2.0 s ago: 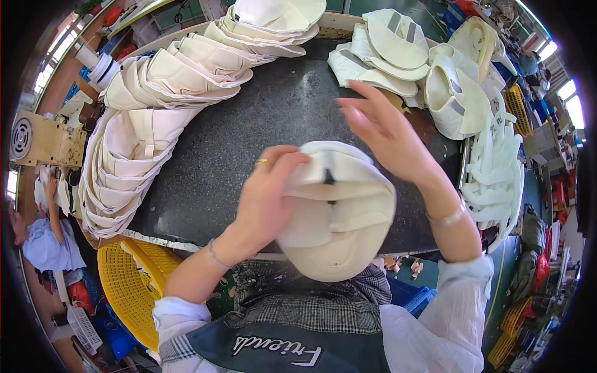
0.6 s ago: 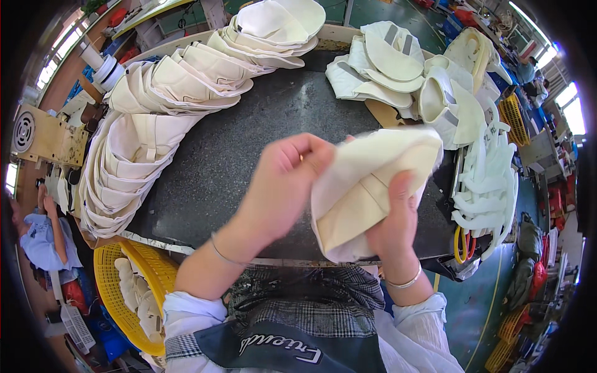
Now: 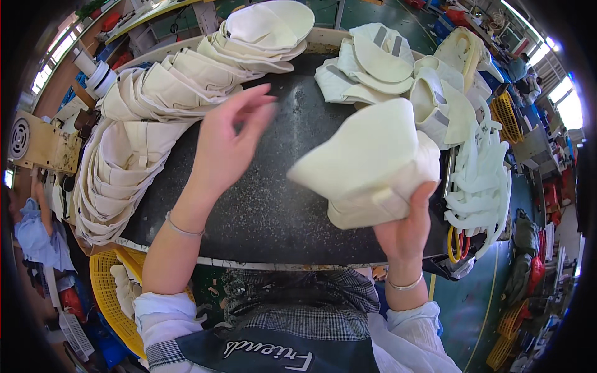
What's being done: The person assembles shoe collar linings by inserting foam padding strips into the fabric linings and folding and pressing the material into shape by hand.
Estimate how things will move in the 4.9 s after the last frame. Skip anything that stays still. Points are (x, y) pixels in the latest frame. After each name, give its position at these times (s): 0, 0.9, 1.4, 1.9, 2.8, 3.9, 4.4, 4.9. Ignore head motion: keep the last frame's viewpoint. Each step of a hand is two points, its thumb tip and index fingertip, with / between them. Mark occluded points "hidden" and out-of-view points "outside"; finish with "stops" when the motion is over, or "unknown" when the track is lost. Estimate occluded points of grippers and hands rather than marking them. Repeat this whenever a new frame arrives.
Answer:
cream fabric shoe upper: (373, 166) (358, 182) (352, 190) (364, 174) (338, 193) (343, 189) (362, 172) (374, 169)
left hand: (268, 112)/(283, 108) (344, 129)/(340, 141) (337, 134)/(327, 124) (336, 204)/(328, 179) (320, 214)/(326, 192) (309, 234)/(328, 190) (304, 206)/(316, 197) (310, 235)/(324, 215)
right hand: (431, 185)/(396, 151) (375, 219)/(357, 180) (359, 212)/(353, 170) (352, 205)/(350, 166) (339, 206)/(341, 175) (344, 201)/(348, 176) (419, 200)/(377, 165) (408, 167)/(381, 147)

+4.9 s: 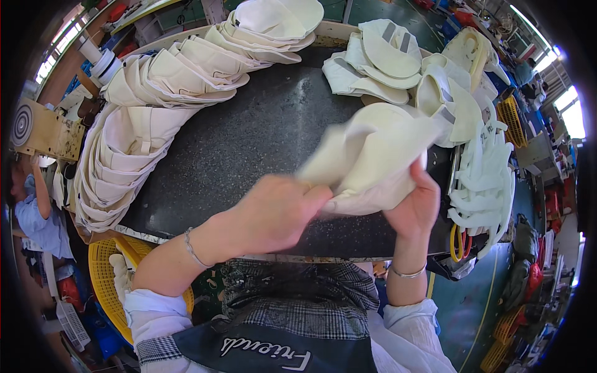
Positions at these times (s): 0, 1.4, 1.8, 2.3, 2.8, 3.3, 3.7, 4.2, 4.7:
cream fabric shoe upper: (378, 160) (389, 160) (385, 162) (400, 153) (399, 147) (403, 158) (409, 157) (341, 199) (324, 176)
left hand: (311, 225)/(326, 205) (370, 181)/(363, 168) (360, 213)/(365, 190) (362, 209)/(374, 196) (367, 189)/(362, 170) (366, 191)/(362, 177) (361, 176)/(362, 162) (302, 184)/(317, 187) (272, 218)/(285, 221)
right hand: (412, 160)/(385, 139) (422, 170)/(401, 144) (430, 155)/(411, 134) (437, 156)/(423, 133) (425, 162)/(419, 140) (390, 177)/(416, 143) (382, 179)/(415, 149) (379, 214)/(367, 189) (324, 227)/(323, 187)

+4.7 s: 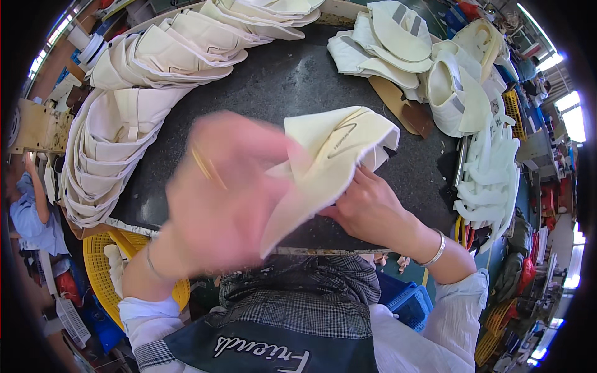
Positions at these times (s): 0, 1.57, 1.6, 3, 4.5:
cream fabric shoe upper: (328, 163) (277, 176) (274, 172) (338, 133) (365, 129)
left hand: (272, 215)/(288, 219) (274, 246)/(298, 205) (274, 251)/(298, 210) (357, 159)/(350, 138) (355, 138)/(359, 129)
right hand: (325, 217)/(324, 174) (323, 226)/(302, 177) (315, 240)/(300, 182) (384, 181)/(374, 164) (382, 162)/(376, 140)

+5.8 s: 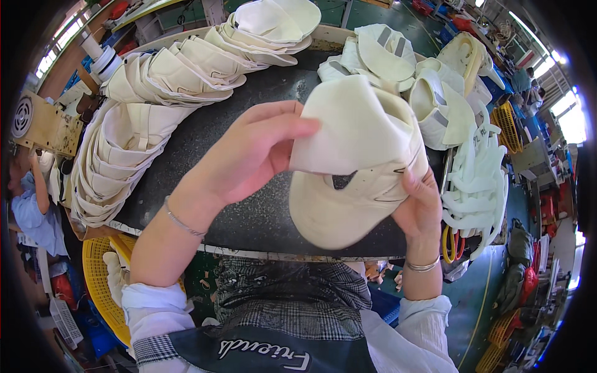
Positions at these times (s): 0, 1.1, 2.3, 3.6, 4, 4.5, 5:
cream fabric shoe upper: (354, 160) (343, 187) (334, 160) (274, 159) (277, 162) (331, 117) (330, 145)
left hand: (324, 124)/(332, 120) (347, 129)/(343, 128) (345, 180)/(357, 165) (268, 192)/(274, 184) (276, 187)/(281, 182) (309, 176)/(298, 144) (271, 167)/(287, 145)
right hand: (405, 170)/(390, 132) (382, 177)/(371, 148) (376, 160)/(352, 139) (320, 189)/(301, 178) (311, 198)/(312, 191) (345, 130)/(336, 121) (326, 175)/(317, 142)

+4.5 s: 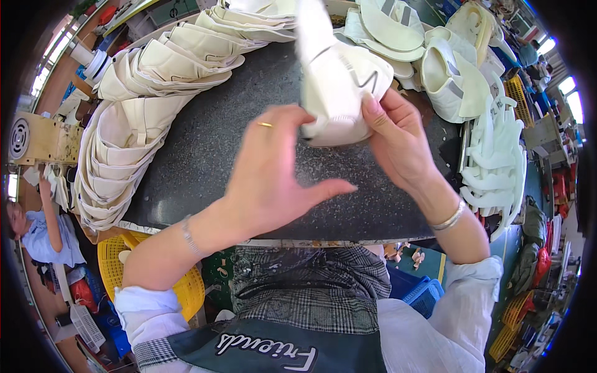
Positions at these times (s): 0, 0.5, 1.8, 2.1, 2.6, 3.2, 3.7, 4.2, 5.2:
cream fabric shoe upper: (341, 89) (342, 120) (345, 116) (331, 148) (369, 132) (366, 135) (367, 136) (365, 137) (361, 76)
left hand: (322, 154)/(307, 119) (281, 147)/(296, 122) (302, 136)/(305, 121) (295, 195)/(295, 143) (359, 172)/(357, 140) (342, 152)/(344, 128) (337, 156)/(353, 132) (331, 159)/(348, 133) (325, 135)/(337, 115)
right hand: (358, 101)/(347, 92) (340, 152)/(328, 117) (336, 136)/(324, 123) (349, 184)/(333, 158) (377, 160)/(372, 135) (373, 158)/(392, 107) (389, 155)/(376, 142) (376, 156)/(378, 146) (438, 154)/(463, 121)

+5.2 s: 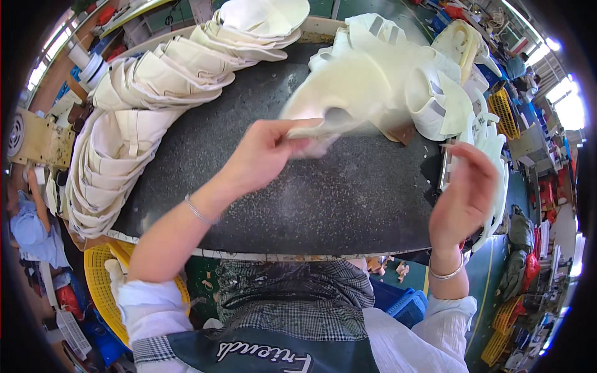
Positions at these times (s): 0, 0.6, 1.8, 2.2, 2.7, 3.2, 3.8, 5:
cream fabric shoe upper: (343, 98) (326, 135) (330, 96) (327, 99) (341, 118) (387, 112) (361, 138) (366, 125)
left hand: (307, 155)/(319, 135) (321, 150)/(330, 133) (297, 120)/(313, 81) (295, 115)/(311, 82) (338, 140)/(324, 96) (300, 137)/(304, 139) (353, 165)/(349, 145) (355, 160)/(354, 138)
right hand: (415, 172)/(439, 141) (353, 156)/(347, 143) (372, 114)/(389, 76) (375, 146)/(405, 96) (356, 128)/(372, 96) (422, 125)/(408, 104) (403, 119)/(372, 110) (364, 153)/(366, 134)

